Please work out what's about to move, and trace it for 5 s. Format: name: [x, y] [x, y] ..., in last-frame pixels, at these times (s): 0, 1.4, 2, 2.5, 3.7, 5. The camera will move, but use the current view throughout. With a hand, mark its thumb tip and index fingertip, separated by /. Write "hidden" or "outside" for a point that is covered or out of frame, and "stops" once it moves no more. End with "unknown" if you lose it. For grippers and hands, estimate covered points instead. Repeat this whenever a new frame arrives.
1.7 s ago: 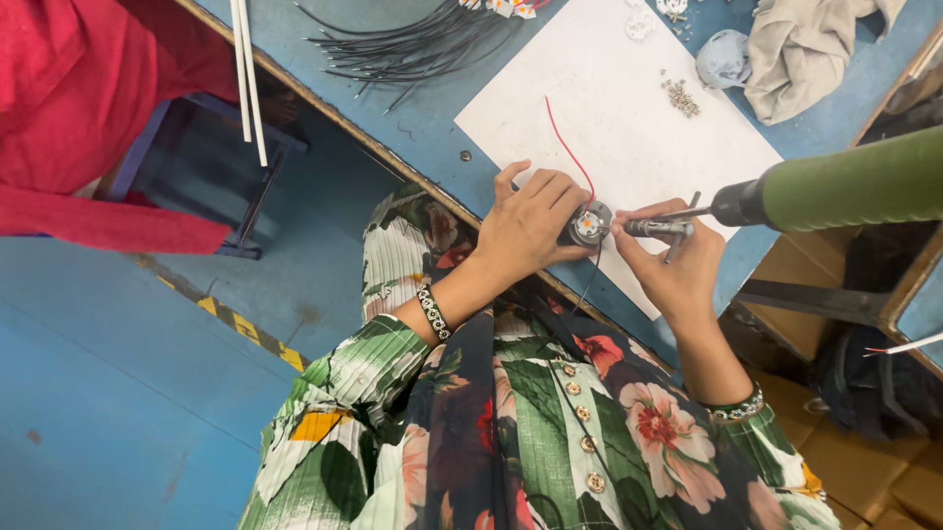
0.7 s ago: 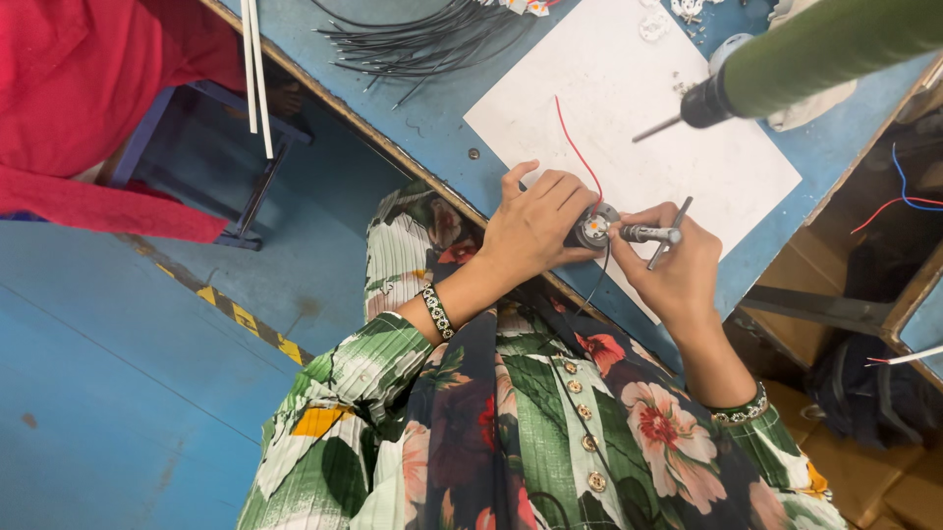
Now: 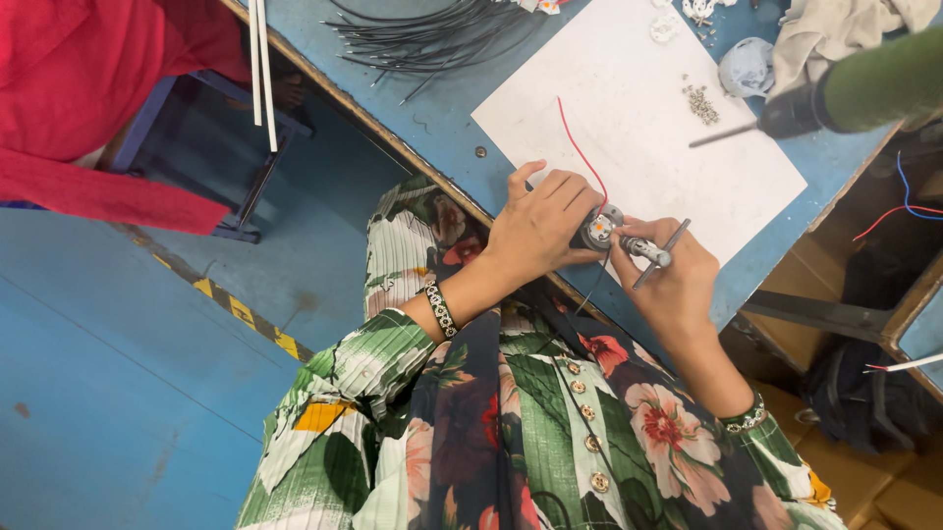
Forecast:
green electric screwdriver: [877, 85] [877, 85] [877, 85] outside [826, 192] [884, 213]
metal T-handle tap wrench: [647, 250] hidden [803, 134] hidden hidden hidden
left hand: [602, 251]/[596, 203] [600, 258]/[596, 206] [601, 258]/[595, 209] [603, 257]/[601, 204] [602, 256]/[604, 196] [595, 262]/[606, 180]
right hand: [615, 236]/[632, 231] [769, 168]/[802, 163] [934, 129]/[938, 84] outside outside/[867, 116] outside/[895, 125]

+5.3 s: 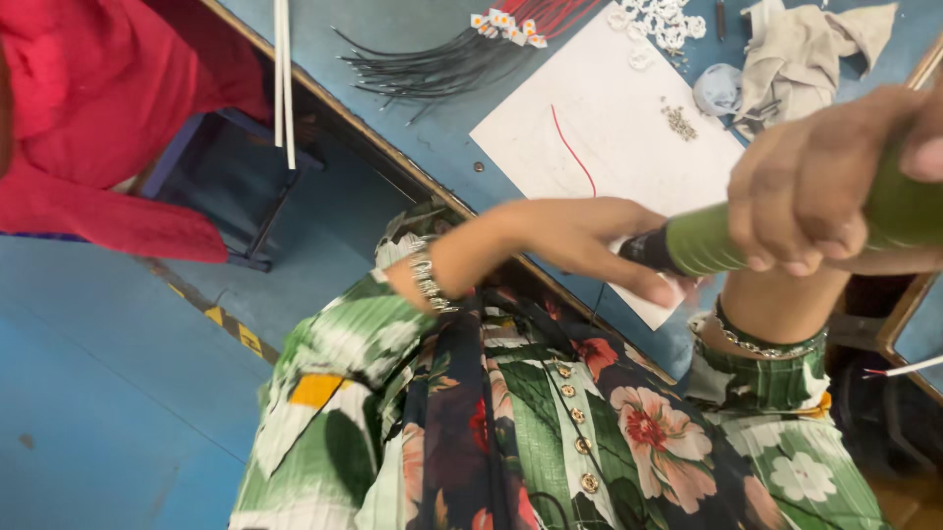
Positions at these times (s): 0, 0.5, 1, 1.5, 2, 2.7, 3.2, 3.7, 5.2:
round LED housing with red and black wires: [583, 223] [582, 222] [582, 221] [586, 224] [587, 224] [586, 225] [586, 224] [584, 221] [577, 200]
green electric screwdriver: [832, 213] [834, 130] [794, 136] [756, 99] [729, 88] [739, 96] [736, 96] [736, 101] [813, 170]
left hand: [658, 307]/[689, 289] [679, 244]/[704, 186] [596, 262]/[579, 191] [590, 250]/[583, 200] [592, 247]/[585, 198] [593, 247]/[586, 199] [592, 246]/[586, 198] [590, 245]/[584, 194] [575, 234]/[587, 177]
right hand: outside/[898, 180] outside/[883, 29] [917, 207]/[805, 87] [889, 125]/[759, 51] [882, 170]/[737, 76] [882, 188]/[751, 77] [904, 176]/[739, 83] [874, 169]/[727, 91] [927, 271]/[834, 172]

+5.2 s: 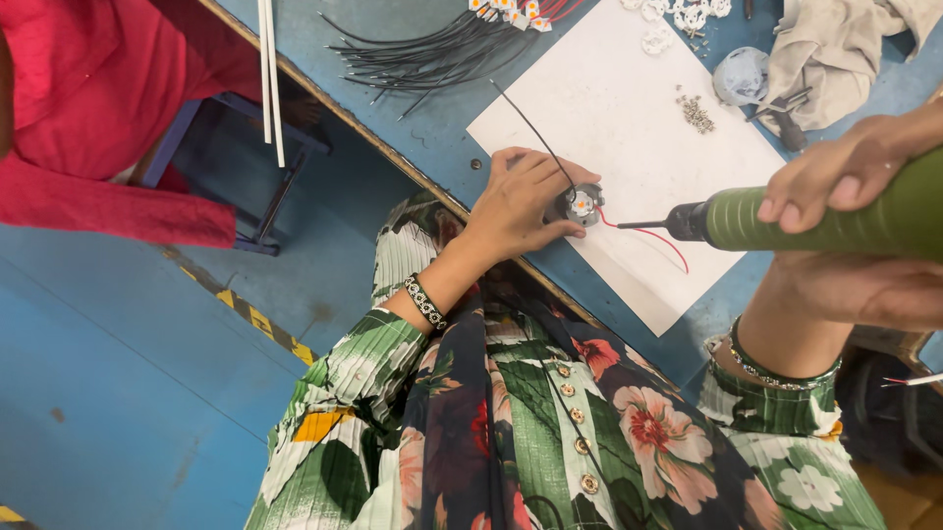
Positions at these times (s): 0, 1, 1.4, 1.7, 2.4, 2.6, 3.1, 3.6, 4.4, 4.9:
green electric screwdriver: [840, 213] [790, 195] [754, 165] [750, 162] [761, 150] [784, 129] [789, 134] [833, 171] [874, 164] [895, 184]
left hand: [579, 238]/[594, 179] [582, 244]/[596, 186] [580, 244]/[594, 187] [580, 244]/[595, 189] [591, 241]/[604, 185] [581, 244]/[597, 187] [581, 242]/[584, 195] [585, 242]/[600, 176] [583, 186]/[572, 182] [584, 228]/[586, 182]
right hand: outside/[866, 190] [936, 301]/[843, 184] [921, 267]/[845, 93] [927, 261]/[860, 72] [938, 222]/[859, 50] outside/[819, 52] outside/[836, 42] outside/[850, 133] outside/[903, 122] outside/[897, 142]

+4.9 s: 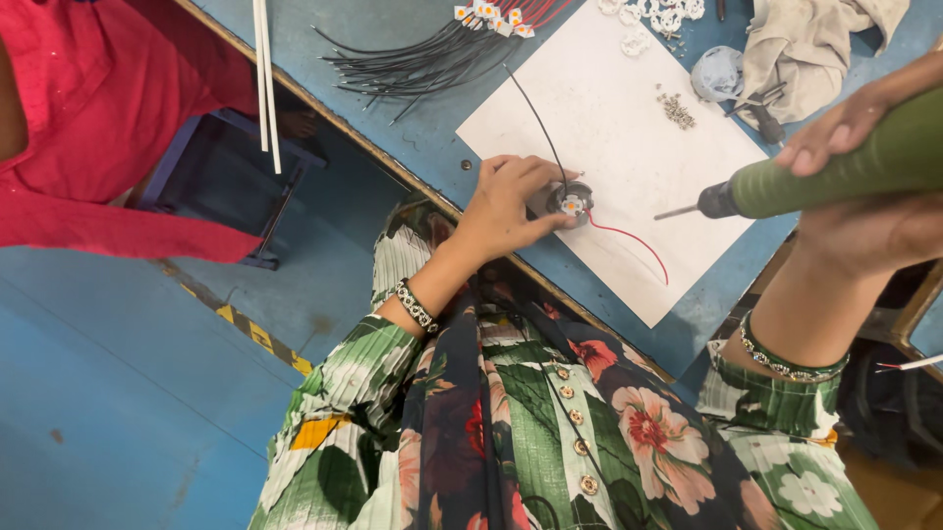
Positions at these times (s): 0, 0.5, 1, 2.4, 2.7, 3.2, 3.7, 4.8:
green electric screwdriver: [847, 165] [797, 175] [798, 129] [817, 66] stops
metal T-handle tap wrench: [766, 121] [766, 121] [766, 121] [743, 198] [652, 204] [635, 203] [626, 216] [699, 220]
right hand: outside/[865, 128] outside/[838, 104] outside/[861, 64] [687, 211]/[709, 193] [608, 213]/[621, 196] [599, 209]/[608, 192] [593, 211]/[600, 202] [666, 225]/[667, 218]

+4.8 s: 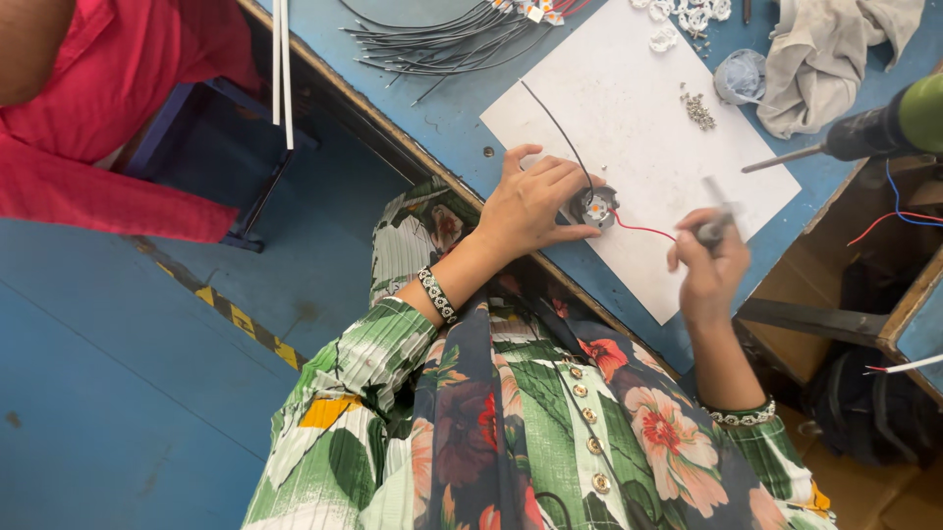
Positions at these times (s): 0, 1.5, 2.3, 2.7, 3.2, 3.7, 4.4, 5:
green electric screwdriver: [914, 118] [914, 118] [914, 118] [914, 118] [914, 118] [914, 118] [914, 118] [852, 81]
metal T-handle tap wrench: [713, 227] [670, 225] [654, 217] [603, 249] [660, 215] [690, 224] hidden hidden
right hand: [682, 229]/[683, 223] [636, 218]/[642, 206] [619, 207]/[625, 200] [597, 239]/[590, 227] [628, 206]/[629, 202] [663, 213]/[666, 208] [841, 133]/[846, 129] [884, 119]/[912, 72]

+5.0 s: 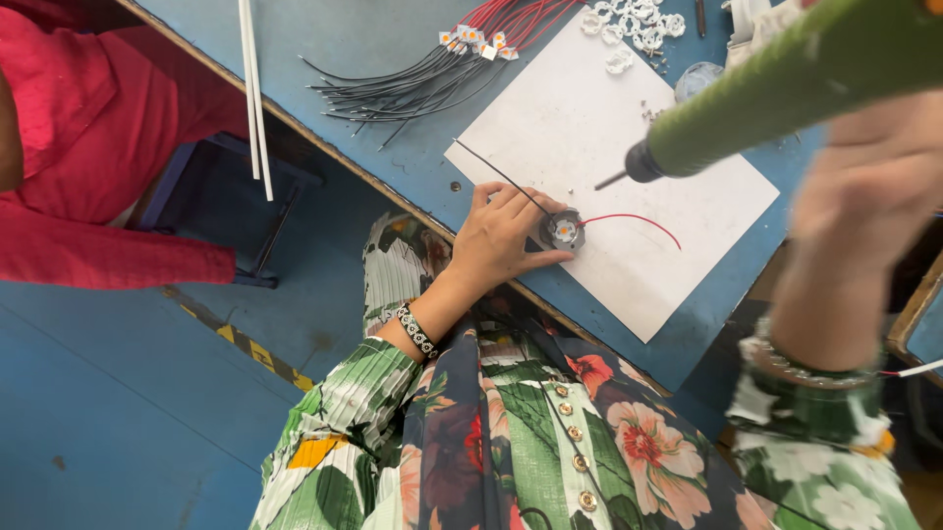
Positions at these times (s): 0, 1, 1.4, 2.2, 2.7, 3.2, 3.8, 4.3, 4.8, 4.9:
green electric screwdriver: [788, 77] [779, 231] [718, 237] [684, 184] [687, 197] [684, 201] [686, 218] [677, 212] [664, 233] [667, 237]
right hand: [824, 111]/[845, 62] outside/[933, 172] outside/[835, 172] [892, 276]/[750, 143] [924, 285]/[822, 141] [904, 279]/[794, 120] [914, 271]/[794, 129] [907, 258]/[788, 118] [890, 284]/[790, 146] [917, 282]/[795, 137]

